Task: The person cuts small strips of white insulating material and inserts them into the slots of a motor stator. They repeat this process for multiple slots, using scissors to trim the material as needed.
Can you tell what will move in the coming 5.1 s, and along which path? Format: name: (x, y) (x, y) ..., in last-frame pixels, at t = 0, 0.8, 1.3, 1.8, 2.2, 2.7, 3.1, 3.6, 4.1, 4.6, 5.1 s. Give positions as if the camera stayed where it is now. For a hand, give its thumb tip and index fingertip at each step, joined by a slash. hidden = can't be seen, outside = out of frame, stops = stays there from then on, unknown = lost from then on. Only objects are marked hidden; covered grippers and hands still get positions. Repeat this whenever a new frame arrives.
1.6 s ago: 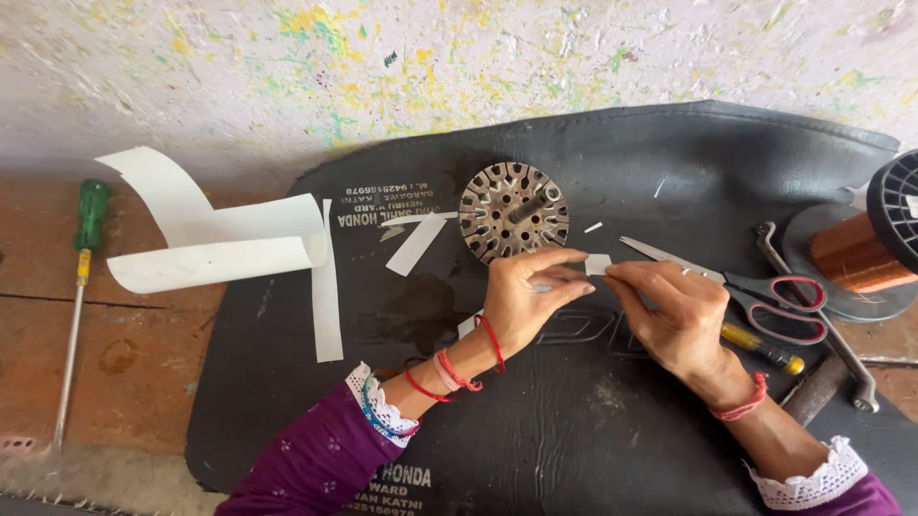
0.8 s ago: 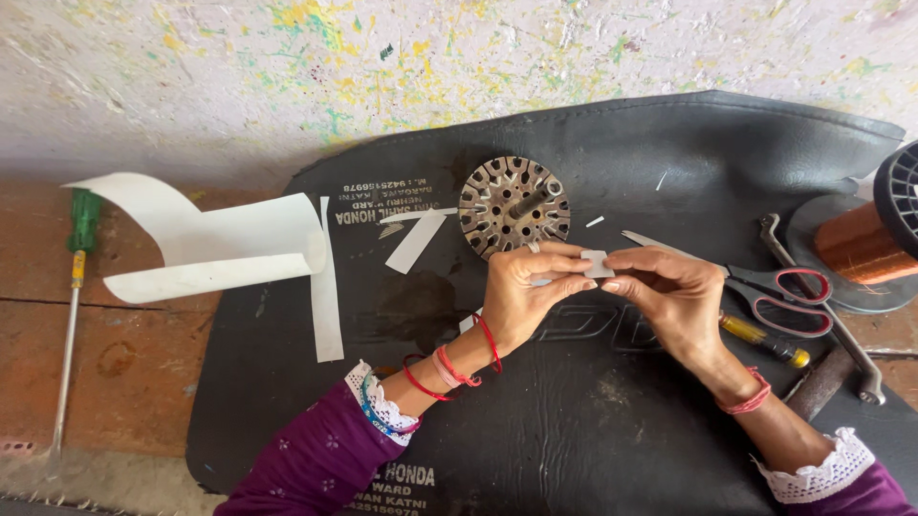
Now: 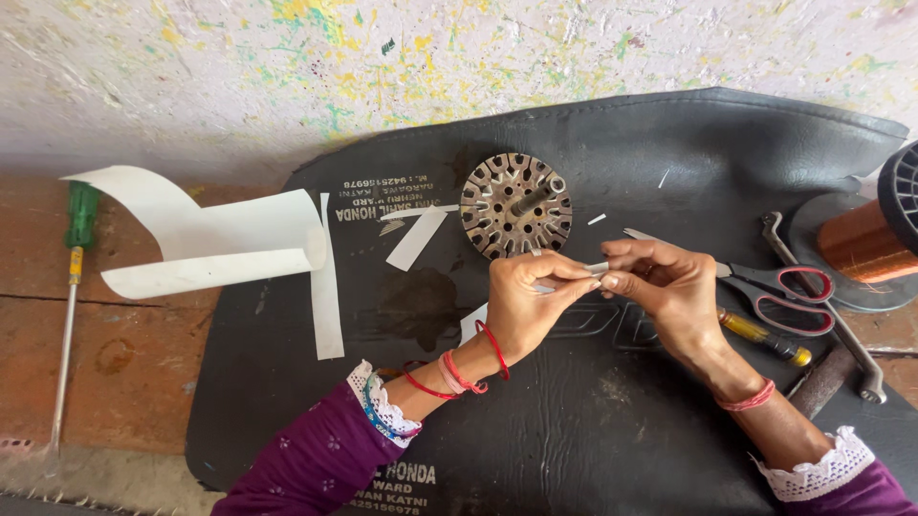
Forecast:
small white insulation piece: (598, 268) (597, 267) (592, 273) (588, 278) (590, 270) (599, 257) (601, 245) (599, 251) (590, 215) (563, 190) (570, 194)
round slotted motor stator: (516, 206) (516, 206) (516, 206) (516, 206) (516, 206) (516, 206) (516, 206) (517, 205) (514, 219) (525, 229) (533, 231)
left hand: (591, 282)/(589, 274) (590, 288)/(586, 256) (579, 269)/(586, 262) (576, 274)/(586, 270) (585, 280)/(591, 263) (544, 237)/(541, 250) (494, 121)/(487, 135) (512, 132)/(487, 165) (535, 151)/(525, 161) (562, 160)/(551, 168) (575, 165)/(560, 171)
right hand: (609, 278)/(608, 250) (608, 283)/(607, 257) (606, 287)/(610, 264) (601, 288)/(605, 273) (609, 280)/(608, 266) (613, 267)/(611, 251) (614, 255)/(613, 241) (616, 258)/(618, 246) (602, 226)/(605, 215) (573, 198)/(575, 192) (579, 198)/(584, 198)

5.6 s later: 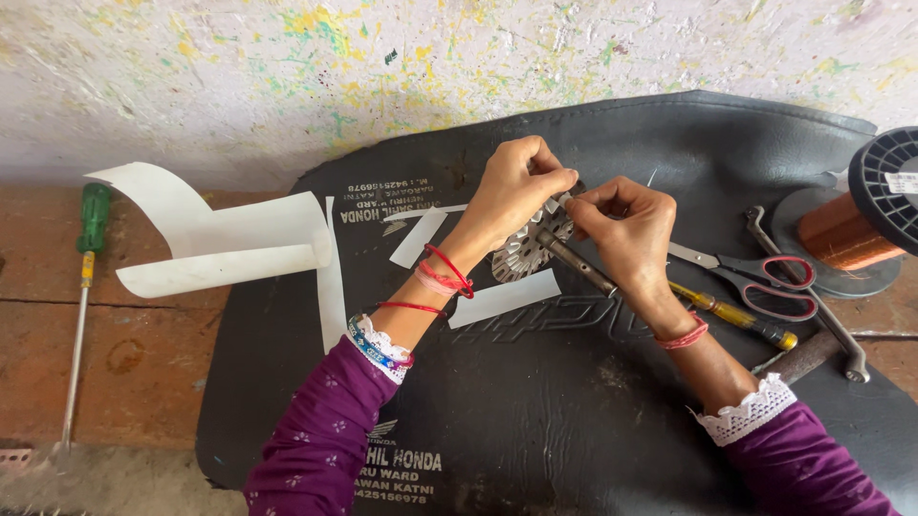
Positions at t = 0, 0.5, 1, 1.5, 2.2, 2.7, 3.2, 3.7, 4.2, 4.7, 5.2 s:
small white insulation piece: (565, 199) (566, 198) (569, 198) (583, 184) (630, 182) (614, 235) (621, 241) (625, 228) (612, 215) (619, 208) (621, 217)
round slotted motor stator: (532, 232) (534, 234) (536, 234) (512, 215) (501, 208) stops
scissors with black and red handles: (717, 264) (717, 264) (717, 264) (717, 264) (717, 264) (717, 264) (714, 258) (713, 240) (646, 235) (612, 251) (610, 251)
yellow and black screwdriver: (733, 315) (733, 315) (733, 315) (733, 315) (733, 315) (733, 315) (733, 315) (707, 342) (693, 349) stops
left hand: (572, 174)/(557, 181) (576, 174)/(560, 180) (579, 176)/(562, 183) (515, 150)/(504, 160) (631, 197)/(610, 142) (609, 225)/(623, 234) (616, 247)/(618, 229) (619, 225)/(624, 220) (611, 206)/(614, 205) (617, 198)/(620, 196) (619, 206)/(623, 205)
right hand: (572, 201)/(580, 208) (572, 197)/(579, 207) (575, 198)/(580, 212) (577, 201)/(591, 178) (620, 191)/(655, 177) (664, 248)/(687, 228) (781, 298)/(767, 254) (744, 279)/(754, 244) (685, 298)/(637, 276) (656, 332)/(604, 288) (663, 336)/(603, 295)

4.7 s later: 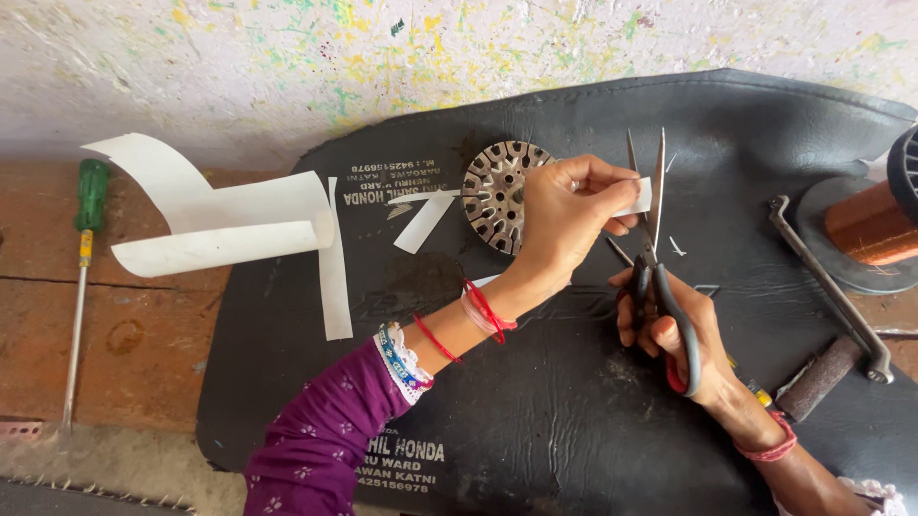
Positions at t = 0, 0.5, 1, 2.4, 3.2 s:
small white insulation piece: (637, 196) (638, 205) (640, 211) (630, 215) (653, 214)
scissors with black and red handles: (648, 258) (647, 259) (649, 260) (646, 268) (687, 217)
left hand: (635, 185)/(638, 183) (636, 194)/(641, 193) (642, 198)/(644, 199) (637, 199)/(640, 201) (645, 206)/(659, 201)
right hand: (674, 332)/(617, 280) (681, 336)/(615, 288) (669, 337)/(619, 299) (640, 326)/(621, 316) (665, 260)/(717, 234)

